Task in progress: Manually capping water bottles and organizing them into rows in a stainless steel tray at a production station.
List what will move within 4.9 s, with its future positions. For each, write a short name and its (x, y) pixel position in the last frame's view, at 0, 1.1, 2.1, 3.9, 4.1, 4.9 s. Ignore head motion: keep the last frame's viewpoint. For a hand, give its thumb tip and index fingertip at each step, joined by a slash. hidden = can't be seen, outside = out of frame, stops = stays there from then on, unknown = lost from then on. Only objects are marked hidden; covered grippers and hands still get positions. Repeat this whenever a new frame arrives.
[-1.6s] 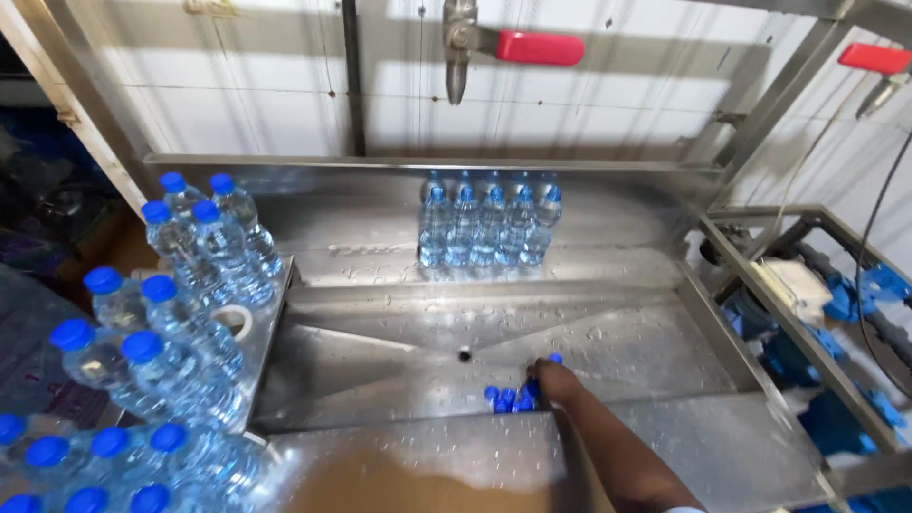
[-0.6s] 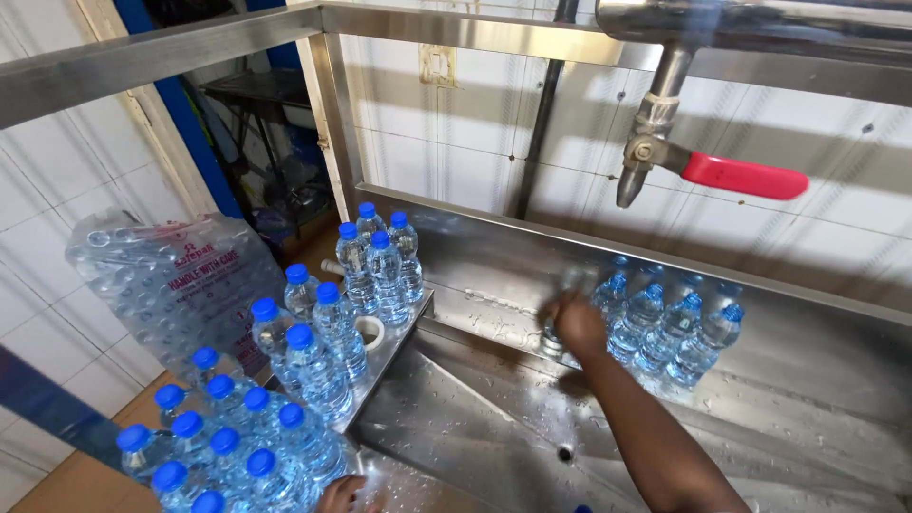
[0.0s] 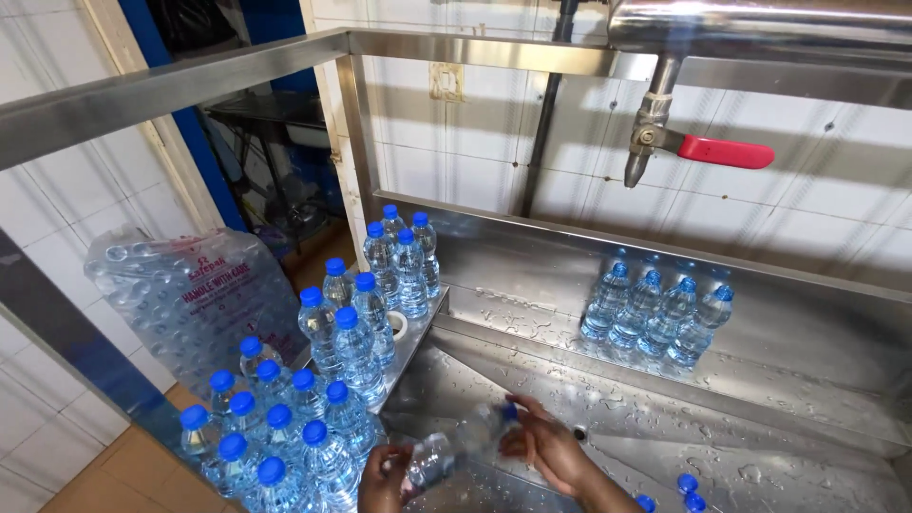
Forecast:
clear plastic water bottle: (453, 447) (421, 424) (387, 425) stops
clear plastic water bottle: (606, 302) (606, 302) (606, 302) (471, 501) (442, 490) (383, 483)
blue bottle cap: (509, 412) (469, 377) (383, 397) stops
left hand: (408, 448)/(405, 453) (409, 473)/(392, 430) (471, 438)/(456, 386) unknown
right hand: (522, 413)/(503, 409) (455, 380)/(457, 375) (583, 500)/(582, 482) (514, 482)/(515, 477) (507, 438)/(505, 465) (402, 448)/(398, 441)

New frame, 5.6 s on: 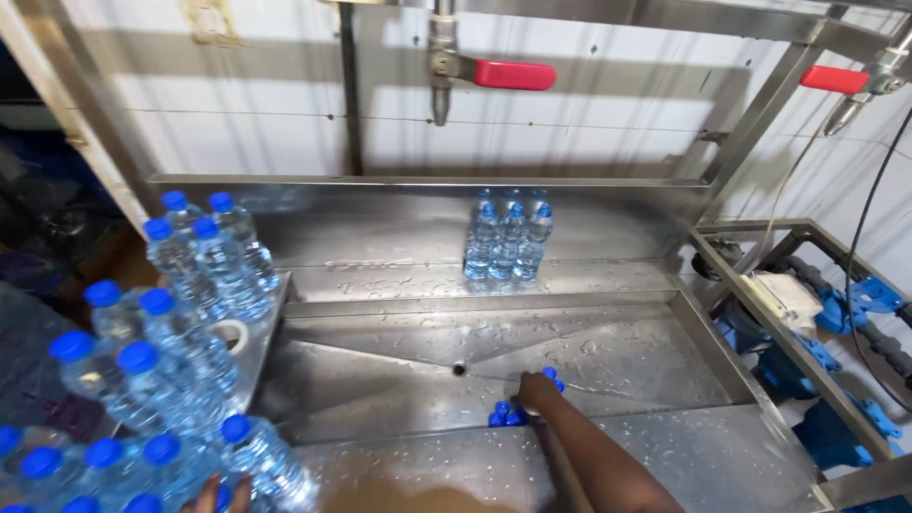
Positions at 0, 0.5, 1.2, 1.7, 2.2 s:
clear plastic water bottle: (482, 242) (482, 242) (435, 295) (356, 401) (290, 475)
blue bottle cap: hidden (510, 225) (474, 264) (416, 332) (383, 404)
right hand: (509, 403)/(518, 386) (500, 228)/(507, 232) (455, 263)/(460, 267) (434, 337)/(416, 333) (380, 390)/(366, 401)

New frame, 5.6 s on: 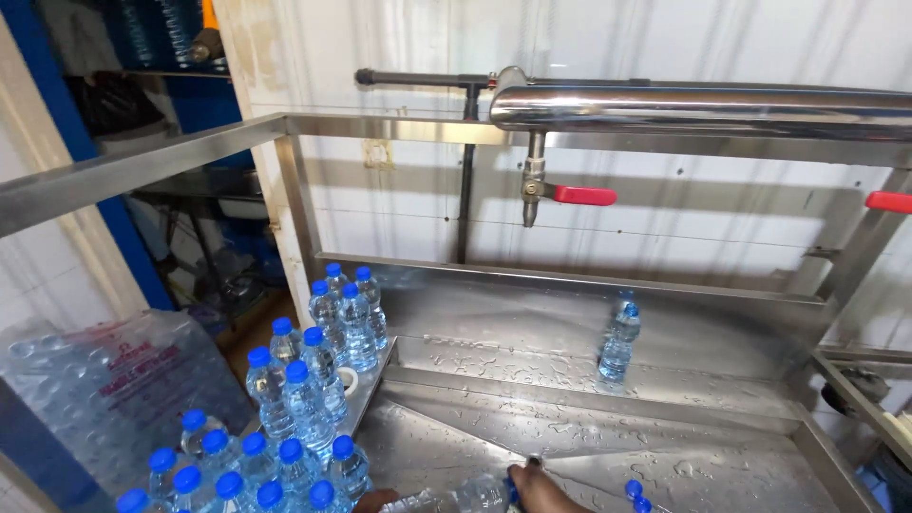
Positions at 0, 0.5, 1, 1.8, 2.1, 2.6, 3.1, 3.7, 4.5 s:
clear plastic water bottle: (453, 500) (419, 485) outside hidden hidden (390, 473) (390, 473) (390, 473) hidden
clear plastic water bottle: (618, 341) (618, 341) (618, 341) (618, 337) (612, 341) (516, 431) (467, 444) (415, 499) (373, 439)
blue bottle cap: (512, 490) (457, 425) (370, 472) hidden hidden (390, 451) (390, 451) (390, 451) hidden
blue bottle cap: hidden hidden hidden hidden hidden hidden (527, 413) (466, 448) (364, 415)
right hand: (511, 464)/(509, 483) (445, 430)/(449, 438) (489, 469)/(493, 443) (631, 311)/(643, 306) (613, 317)/(620, 311) (570, 383)/(542, 397) (525, 401)/(525, 416) (448, 430)/(449, 438) (356, 468)/(358, 447)

